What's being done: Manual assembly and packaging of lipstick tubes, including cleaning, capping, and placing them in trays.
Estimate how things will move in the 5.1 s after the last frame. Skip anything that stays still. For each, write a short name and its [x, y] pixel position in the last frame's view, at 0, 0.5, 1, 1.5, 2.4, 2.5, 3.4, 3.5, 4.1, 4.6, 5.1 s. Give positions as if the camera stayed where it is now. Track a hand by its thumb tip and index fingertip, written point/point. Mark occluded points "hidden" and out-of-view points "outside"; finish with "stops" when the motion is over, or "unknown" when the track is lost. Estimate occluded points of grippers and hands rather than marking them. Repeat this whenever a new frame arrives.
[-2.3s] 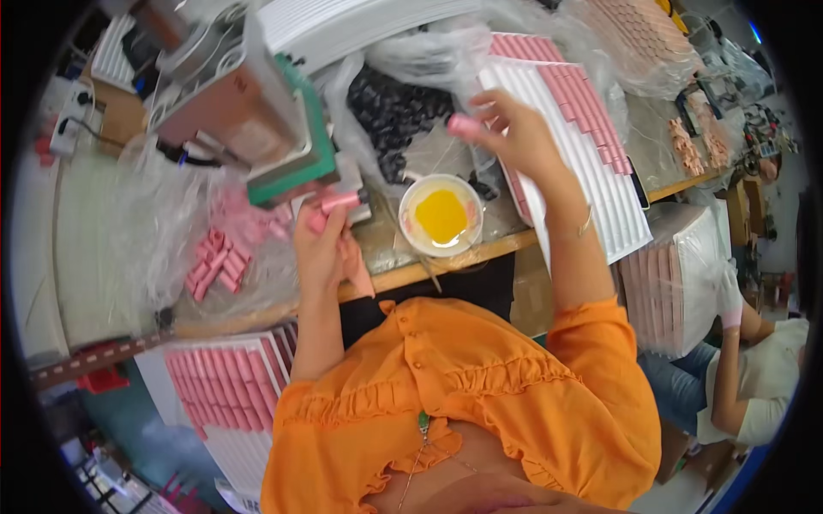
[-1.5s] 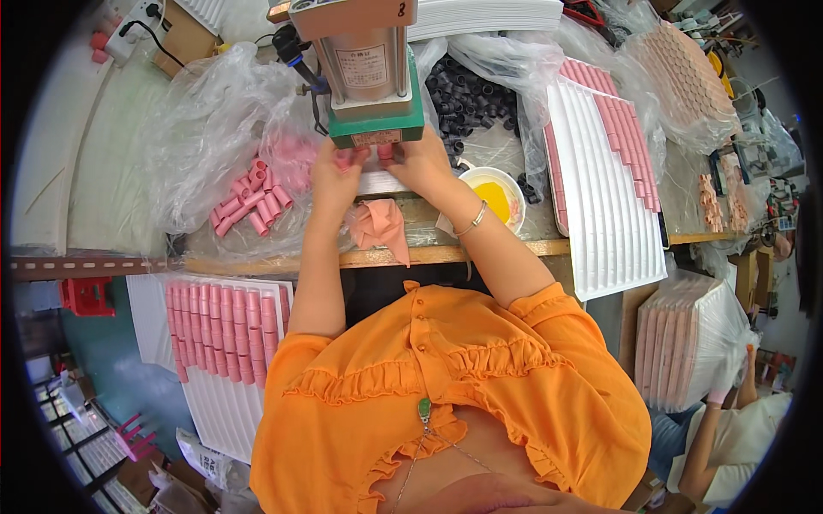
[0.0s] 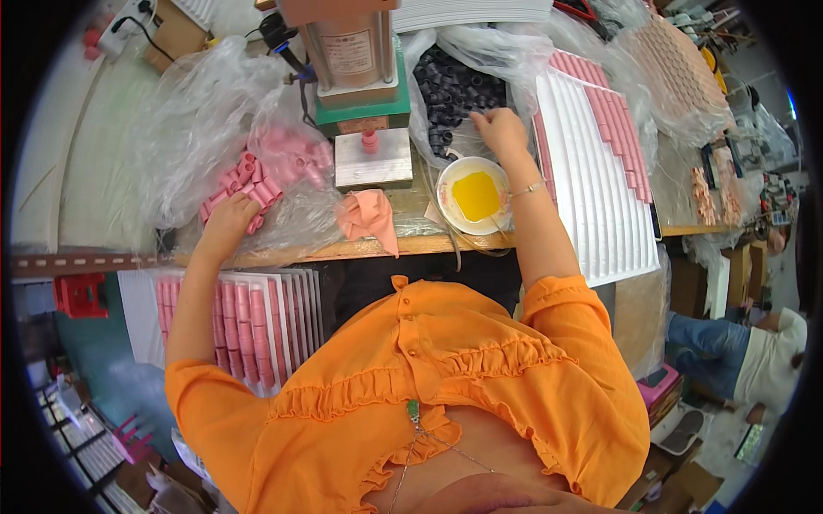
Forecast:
bunch of pink lipstick tubes: [244, 206] [412, 186] [444, 183] [447, 192] [400, 173] [387, 173] [335, 149] [332, 157] [379, 209] [184, 369] [188, 371]
pink lipstick cap: hidden hidden hidden hidden [459, 177] [445, 174] [377, 145] [375, 141] [402, 188] hidden hidden
black plastic insert: hidden [481, 106] [469, 191] [467, 173] [438, 174] [425, 172] hidden hidden hidden hidden hidden
left hand: [250, 220]/[254, 214] [430, 212]/[435, 189] [442, 160]/[451, 164] [442, 169]/[450, 169] [408, 165]/[402, 153] [395, 165]/[388, 154] [356, 146]/[335, 132] [350, 158]/[330, 146] [396, 208]/[377, 197] [183, 367]/[177, 358] [189, 365]/[172, 367]
right hand: [474, 117]/[485, 125] [478, 109]/[483, 111] [477, 195]/[476, 195] [487, 179]/[495, 171] [457, 193]/[469, 158] [443, 191]/[450, 146] [374, 155]/[378, 125] [374, 155]/[380, 122] [388, 191]/[406, 185] [472, 95]/[475, 81] [488, 95]/[491, 92]

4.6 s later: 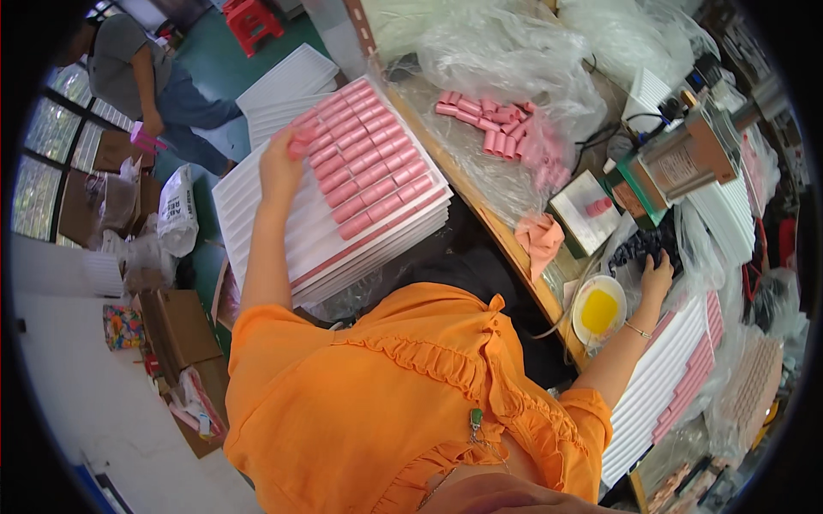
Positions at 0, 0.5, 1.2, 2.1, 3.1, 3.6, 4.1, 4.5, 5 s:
bunch of pink lipstick tubes: hidden hidden hidden [593, 273] [594, 275] [577, 263] [571, 183] [561, 179] [572, 266]
pink lipstick cap: hidden hidden hidden [679, 426] [671, 421] [621, 303] [622, 264] [611, 214] [615, 279]
black plastic insert: hidden hidden hidden [615, 303] [604, 286] [586, 280] hidden hidden hidden
left hand: [301, 141]/[307, 132] [292, 148]/[278, 131] [446, 109]/[452, 102] [587, 279]/[597, 269] [590, 280]/[604, 268] [576, 271]/[588, 249] [587, 232]/[590, 203] [562, 190]/[569, 176] [572, 281]/[584, 250]
right hand: [651, 255]/[661, 250] [657, 267]/[659, 268] [652, 312]/[654, 315] [612, 313]/[617, 313] [667, 417]/[666, 424] [587, 298]/[609, 281] [587, 265]/[604, 256] [582, 216]/[602, 213] [582, 270]/[586, 269]

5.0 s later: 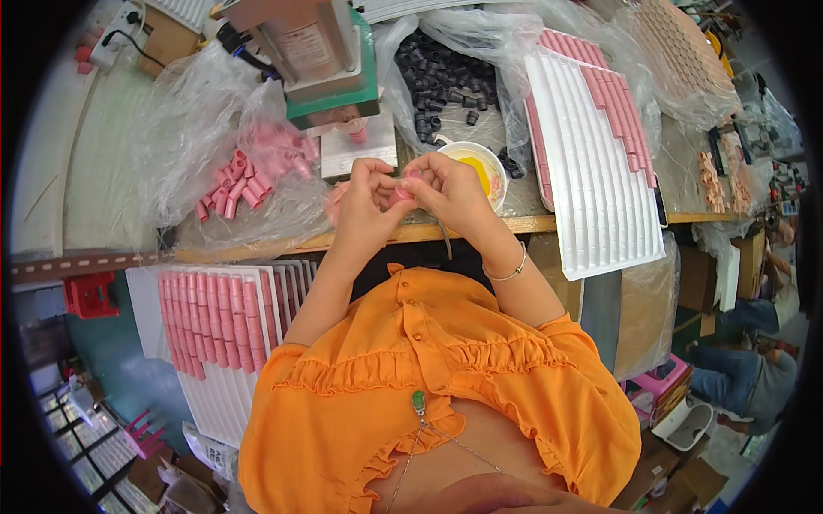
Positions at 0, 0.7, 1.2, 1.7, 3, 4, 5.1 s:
bunch of pink lipstick tubes: [397, 194] [228, 200] [388, 174] [438, 175] [369, 179] [376, 190] [235, 183]
black plastic insert: hidden [479, 119] [459, 173] [467, 170] hidden hidden hidden
left hand: [412, 202]/[390, 171] [241, 209]/[229, 200] [401, 197]/[398, 177] [452, 188]/[451, 168] [387, 184]/[379, 171] [398, 203]/[378, 186] [250, 184]/[239, 170]
right hand: [403, 189]/[410, 180] [481, 120]/[485, 117] [465, 182]/[467, 176] [481, 183]/[485, 170] [403, 191]/[402, 169] [400, 189]/[396, 168] [478, 159]/[483, 150]

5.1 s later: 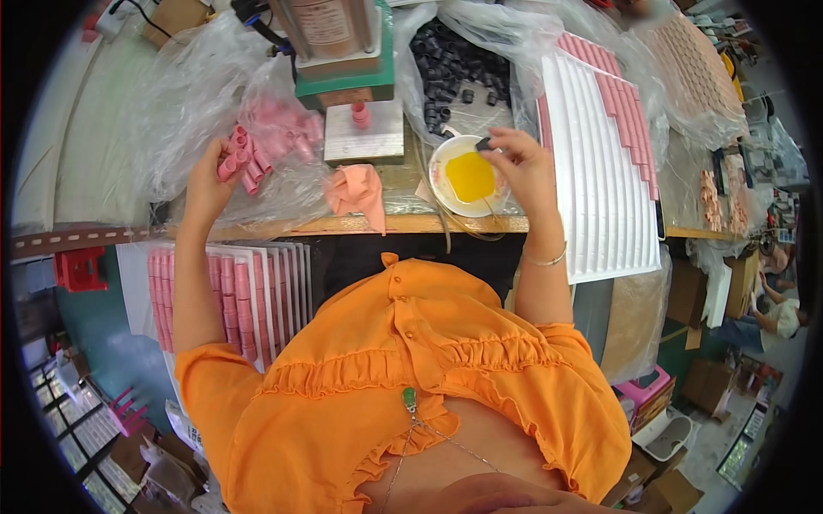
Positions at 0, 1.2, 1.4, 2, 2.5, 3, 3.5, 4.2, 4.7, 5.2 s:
bunch of pink lipstick tubes: [231, 163] [410, 171] [400, 167] [407, 174] [340, 128] [340, 177] [381, 195] [169, 364] [176, 361] hidden
pink lipstick cap: hidden hidden [627, 139] [447, 164] [396, 115] [371, 172] hidden hidden hidden hidden
black plastic insert: [485, 144] [439, 158] [428, 156] [429, 160] hidden hidden hidden hidden hidden hidden
left hand: [247, 165]/[236, 150] [427, 172]/[421, 158] [418, 174]/[409, 157] [396, 174]/[408, 158] [357, 134]/[339, 114] [361, 188]/[346, 170] [372, 200]/[364, 188] [176, 365]/[165, 360] [150, 369]/[148, 358] [229, 186]/[223, 176]
right hand: [483, 154]/[489, 146] [547, 139]/[557, 126] [622, 133]/[634, 139] [446, 178]/[453, 141] [389, 135]/[398, 117] [388, 174]/[394, 134] [431, 156]/[435, 148] [492, 83]/[494, 82] [507, 88]/[517, 79] [502, 133]/[507, 130]

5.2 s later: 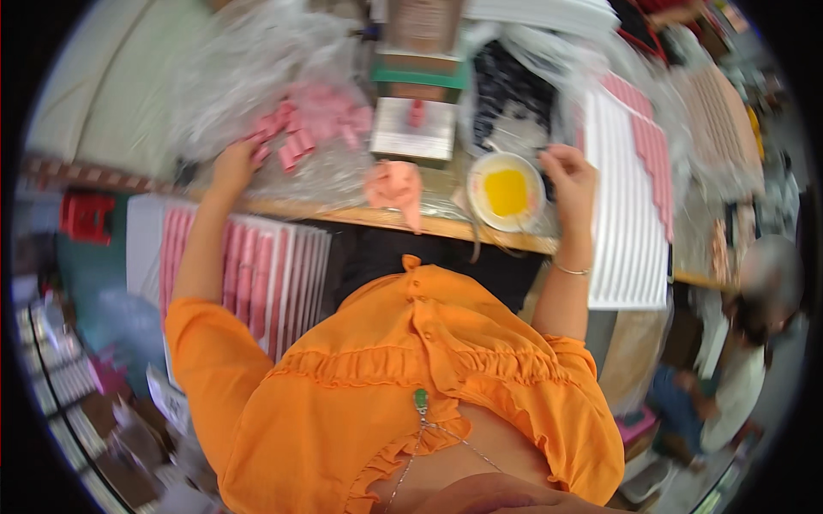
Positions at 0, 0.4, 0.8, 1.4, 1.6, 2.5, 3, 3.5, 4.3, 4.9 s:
pink lipstick tube: [257, 153] [410, 160] [479, 178] [438, 170] [445, 165] [430, 161] [348, 136] [499, 215] [731, 370] [751, 308]
pink lipstick cap: hidden hidden hidden [640, 154] [647, 151] [450, 170] [419, 120] [513, 216] [745, 363] [755, 306]
black plastic insert: [543, 152] [501, 184] [498, 177] [451, 161] [464, 162] hidden hidden hidden hidden hidden
left hand: [265, 157]/[260, 146] [402, 171]/[406, 151] [478, 189]/[483, 169] [440, 181]/[442, 160] [449, 175]/[452, 155] [431, 167]/[428, 144] [353, 144]/[352, 124] [489, 231]/[492, 188] [758, 332]/[732, 407] [740, 295]/[733, 335]
right hand: [543, 156]/[547, 154] [508, 190]/[509, 186] [501, 191]/[510, 185] [635, 150]/[647, 156] [640, 148]/[648, 155] [447, 180]/[445, 157] [410, 136]/[432, 110] [494, 218]/[505, 211] [627, 92]/[649, 98] [632, 85]/[659, 89]

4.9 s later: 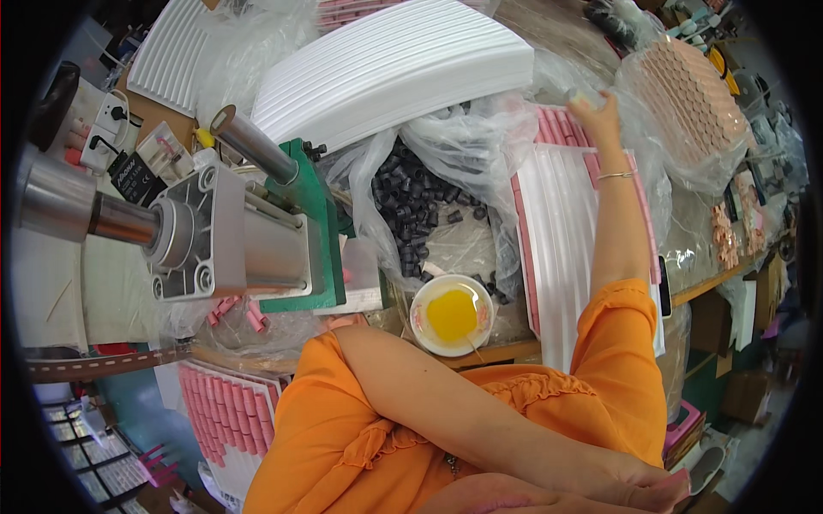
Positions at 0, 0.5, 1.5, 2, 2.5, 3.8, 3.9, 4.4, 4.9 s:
pink lipstick tube: [669, 490] outside [501, 374] [469, 381] [433, 386] [283, 294] [296, 304] [306, 317] [320, 332]
small round metal tin: [585, 102] [734, 378] [560, 274] hidden hidden hidden hidden hidden hidden
pink lipstick cap: [678, 484] outside hidden hidden hidden hidden hidden hidden hidden
black plastic insert: hidden hidden hidden hidden hidden hidden hidden [450, 220] [445, 315]
left hand: [665, 468]/outside outside [501, 375]/[505, 374] [472, 360]/[466, 360] [448, 385]/[438, 387] [294, 290]/[284, 278] [305, 302]/[299, 289] [258, 301]/[241, 299] [336, 332]/[321, 314]
right hand: [570, 103]/[603, 90] [741, 391]/[746, 339] [559, 273]/[557, 275] [527, 213]/[527, 212] [546, 314]/[549, 312] [477, 215]/[484, 213] [458, 207]/[471, 208] [454, 228]/[460, 222] [451, 318]/[451, 315]

